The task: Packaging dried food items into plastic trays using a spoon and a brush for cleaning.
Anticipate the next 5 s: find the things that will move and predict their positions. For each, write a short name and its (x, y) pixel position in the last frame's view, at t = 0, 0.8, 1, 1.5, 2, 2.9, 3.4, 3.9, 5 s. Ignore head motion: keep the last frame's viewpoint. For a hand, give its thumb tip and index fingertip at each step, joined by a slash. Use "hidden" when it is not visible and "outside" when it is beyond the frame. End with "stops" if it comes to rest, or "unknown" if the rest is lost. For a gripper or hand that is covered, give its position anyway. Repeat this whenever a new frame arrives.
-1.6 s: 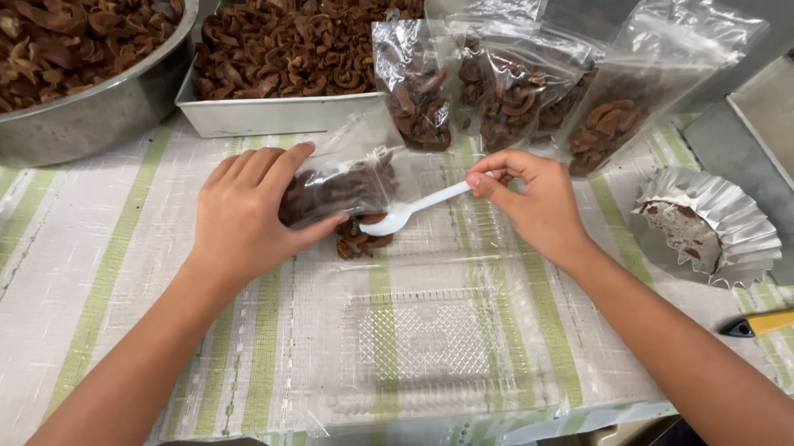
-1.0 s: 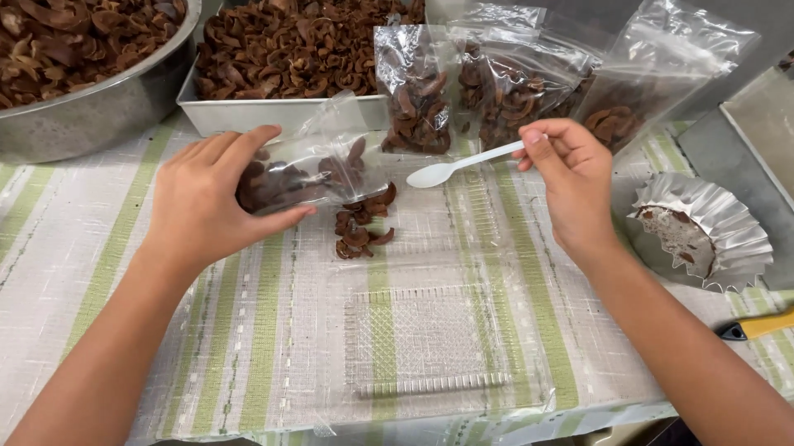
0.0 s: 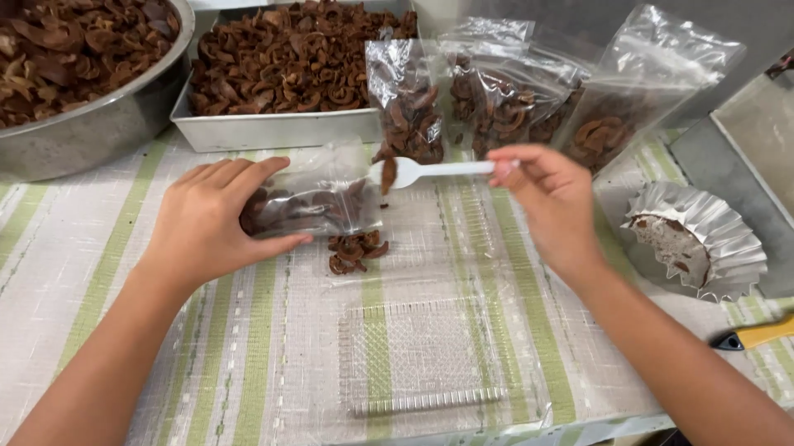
clear zip bag of dried fruit: (313, 201) (318, 192) (319, 192) (305, 175) (309, 179) (254, 144) (275, 155) (291, 182) (295, 187)
white plastic spoon: (440, 170) (420, 205) (416, 213) (429, 193) (430, 168) (424, 172) (397, 188) (396, 237) (436, 196)
small pile of brown dried fruit pieces: (356, 250) (356, 250) (356, 250) (356, 250) (356, 250) (356, 250) (356, 250) (358, 257) (377, 227)
left hand: (309, 239)/(286, 164) (318, 229)/(291, 159) (319, 227)/(290, 158) (308, 212)/(273, 148) (310, 217)/(270, 148) (275, 179)/(246, 131) (287, 196)/(271, 136) (292, 213)/(302, 186) (293, 213)/(307, 185)
right hand: (498, 168)/(490, 157) (461, 203)/(456, 197) (452, 215)/(449, 211) (458, 206)/(458, 201) (470, 193)/(467, 174) (467, 183)/(459, 173) (450, 196)/(436, 187) (449, 221)/(432, 228) (490, 181)/(473, 180)

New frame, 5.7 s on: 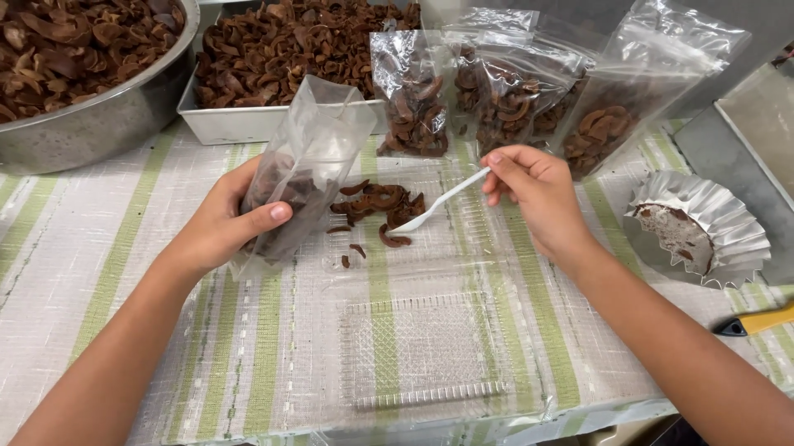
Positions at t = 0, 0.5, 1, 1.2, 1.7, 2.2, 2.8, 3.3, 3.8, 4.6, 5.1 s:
clear zip bag of dried fruit: (298, 177) (297, 180) (312, 186) (312, 189) (317, 191) (323, 197) (324, 189) (323, 190) (323, 189) (316, 185) (312, 174)
white plastic spoon: (443, 198) (435, 190) (472, 159) (438, 161) (494, 157) (443, 188) (460, 174) (474, 174) (418, 198) (450, 162) (435, 171)
clear plastic clamshell tray: (418, 282) (416, 279) (426, 276) (426, 276) (426, 276) (427, 274) (429, 275) (429, 275) (425, 273) (427, 272) (418, 266)
small pile of brown dried fruit pieces: (378, 208) (377, 202) (395, 202) (396, 203) (396, 203) (389, 224) (372, 236) (372, 236) (362, 239) (362, 226) (362, 226)
left hand: (296, 205)/(309, 179) (297, 208)/(308, 184) (305, 236)/(281, 164) (306, 236)/(281, 164) (311, 237)/(288, 166) (315, 238)/(291, 169) (319, 234)/(290, 165) (318, 234)/(290, 164) (318, 234)/(287, 164) (314, 231)/(279, 159) (311, 222)/(278, 155)
right hand: (490, 158)/(479, 161) (480, 166)/(472, 162) (538, 138)/(525, 135) (500, 156)/(490, 144) (549, 129)/(533, 131) (491, 164)/(476, 166) (519, 149)/(506, 145) (523, 144)/(512, 143) (463, 188)/(446, 182) (515, 155)/(502, 145) (479, 171)/(471, 161)

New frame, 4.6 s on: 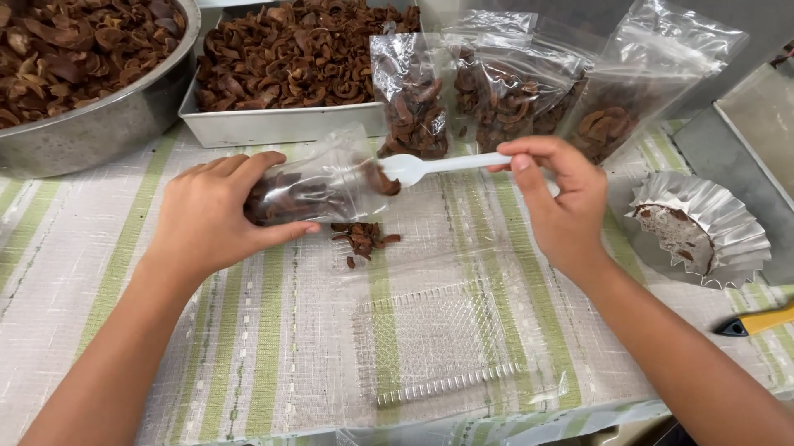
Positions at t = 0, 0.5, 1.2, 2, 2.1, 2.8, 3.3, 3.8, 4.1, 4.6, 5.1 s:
clear zip bag of dried fruit: (316, 187) (313, 176) (311, 173) (313, 164) (314, 164) (323, 176) (332, 186) (318, 169) (322, 182) stops
white plastic spoon: (449, 164) (435, 173) (434, 173) (421, 167) (414, 178) (441, 176) (409, 217) (435, 181) (453, 135) (454, 175) (421, 218)
clear plastic clamshell tray: (427, 273) (418, 267) (425, 273) (425, 273) (425, 273) (425, 273) (436, 280) (433, 280) (433, 280) (433, 280) (435, 293)
small pile of brown dried fruit pieces: (363, 239) (363, 239) (363, 239) (363, 239) (363, 239) (363, 239) (372, 252) (372, 246) (372, 246) (372, 246) (369, 259)
left hand: (315, 233)/(280, 162) (312, 224)/(279, 158) (310, 218)/(276, 156) (310, 205)/(275, 159) (311, 204)/(277, 160) (327, 225)/(287, 163) (334, 249)/(291, 158) (316, 216)/(273, 158) (322, 228)/(281, 167) stops
right hand: (514, 157)/(501, 147) (479, 172)/(470, 163) (474, 184)/(468, 167) (468, 178)/(457, 163) (463, 184)/(451, 169) (486, 162)/(476, 156) (455, 196)/(440, 190) (491, 161)/(477, 153) (525, 136)/(515, 122) (502, 153)/(493, 145) (467, 184)/(451, 184)

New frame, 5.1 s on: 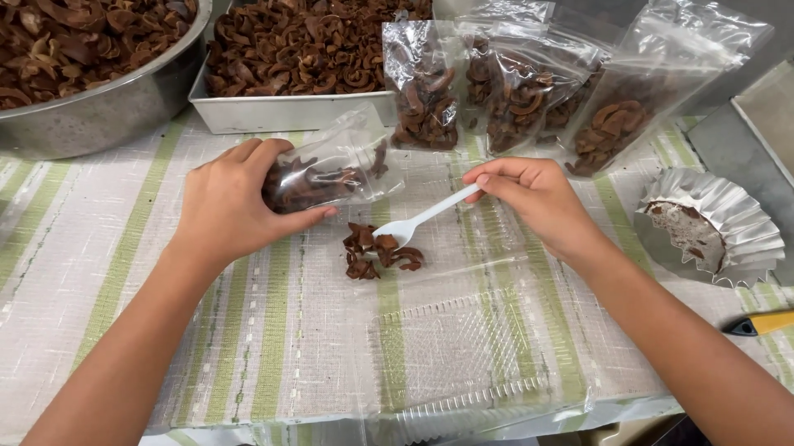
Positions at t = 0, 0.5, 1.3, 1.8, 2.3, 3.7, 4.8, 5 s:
clear zip bag of dried fruit: (330, 168) (323, 167) (317, 151) (286, 151) (290, 162) (278, 155) (259, 111) (198, 104)
white plastic spoon: (432, 212) (468, 148) (459, 138) (436, 145) (404, 141) (376, 121) (399, 77) (468, 126)
left hand: (332, 214)/(290, 157) (321, 212)/(285, 149) (318, 193)/(277, 142) (285, 188)/(239, 140) (275, 199)/(242, 149) (261, 193)/(224, 147) (269, 158)/(236, 122) (191, 112)/(206, 103)
right hand: (480, 178)/(463, 178) (529, 135)/(514, 130) (517, 143)/(506, 132) (483, 135)/(472, 126) (431, 142)/(424, 138) (412, 120)/(397, 116) (479, 65)/(465, 47) (534, 85)/(526, 71)

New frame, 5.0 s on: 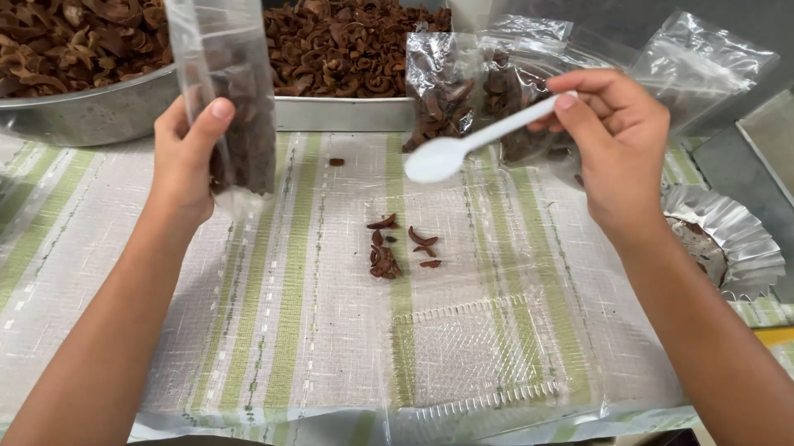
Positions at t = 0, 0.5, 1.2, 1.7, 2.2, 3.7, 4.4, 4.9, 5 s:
clear zip bag of dried fruit: (231, 99) (290, 137) (311, 116) (338, 169) (343, 231) (337, 181) (342, 178) (341, 193) (341, 190)
white plastic spoon: (490, 133) (470, 188) (485, 183) (487, 186) (449, 192) (478, 170) (500, 133) (457, 193) (446, 190)
clear plastic clamshell tray: (462, 289) (462, 289) (462, 289) (462, 289) (468, 285) (465, 272) (465, 272) (462, 277) (461, 277)
small pile of brown dried fruit pieces: (397, 249) (397, 249) (397, 249) (397, 249) (414, 255) (413, 236) stops
left hand: (226, 106)/(237, 98) (279, 129)/(310, 135) (306, 93)/(334, 126) (316, 167)/(377, 168) (333, 226)/(382, 231) (325, 211)/(345, 189) (348, 215)/(332, 185) (323, 214)/(356, 192) (323, 209)/(360, 184)
right hand: (556, 96)/(550, 83) (512, 160)/(519, 147) (529, 153)/(534, 142) (530, 152)/(535, 137) (478, 185)/(476, 178) (528, 144)/(518, 138) (566, 125)/(572, 109) (501, 168)/(494, 159) (497, 172)/(491, 164)

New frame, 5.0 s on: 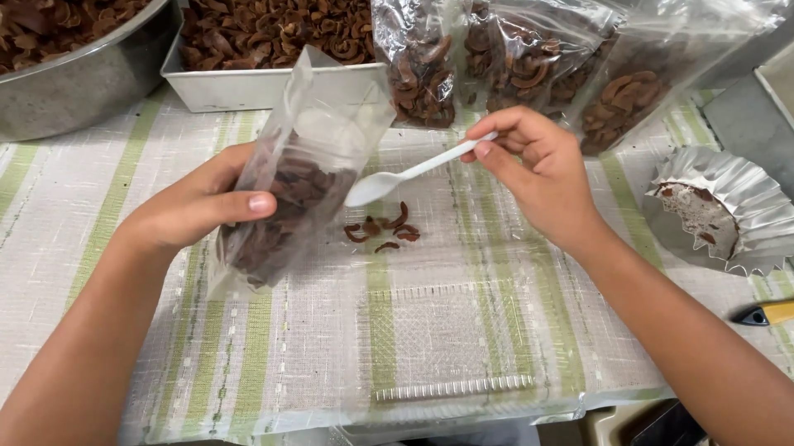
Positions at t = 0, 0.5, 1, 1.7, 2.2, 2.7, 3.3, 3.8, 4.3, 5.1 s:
clear zip bag of dried fruit: (298, 177) (303, 190) (311, 185) (311, 182) (308, 176) (306, 168) (313, 176) (322, 182) stops
white plastic spoon: (419, 170) (434, 161) (456, 135) (448, 148) (423, 179) (413, 185) (425, 183) (481, 78) (494, 134) (418, 179)
clear plastic clamshell tray: (439, 266) (439, 271) (439, 258) (433, 252) (434, 249) (434, 241) (436, 251) (434, 252) stops
small pile of brown dried fruit pieces: (383, 229) (383, 229) (383, 229) (383, 229) (367, 211) (368, 215) (371, 217) (376, 217) (376, 217) (355, 212)
left hand: (273, 202)/(323, 169) (288, 212)/(333, 178) (296, 205)/(328, 185) (301, 194)/(315, 193) (293, 174)/(332, 159) (289, 172)/(327, 157) (297, 185)/(337, 162) (316, 217)/(342, 177) (312, 199)/(333, 175) (311, 188)/(331, 179)
right hand: (476, 147)/(469, 137) (487, 133)/(479, 132) (510, 115)/(508, 102) (502, 127)/(500, 113) (477, 156)/(468, 153) (470, 164)/(460, 155) (482, 150)/(469, 147) (582, 63)/(575, 56) (554, 85)/(546, 83) (467, 156)/(463, 150)

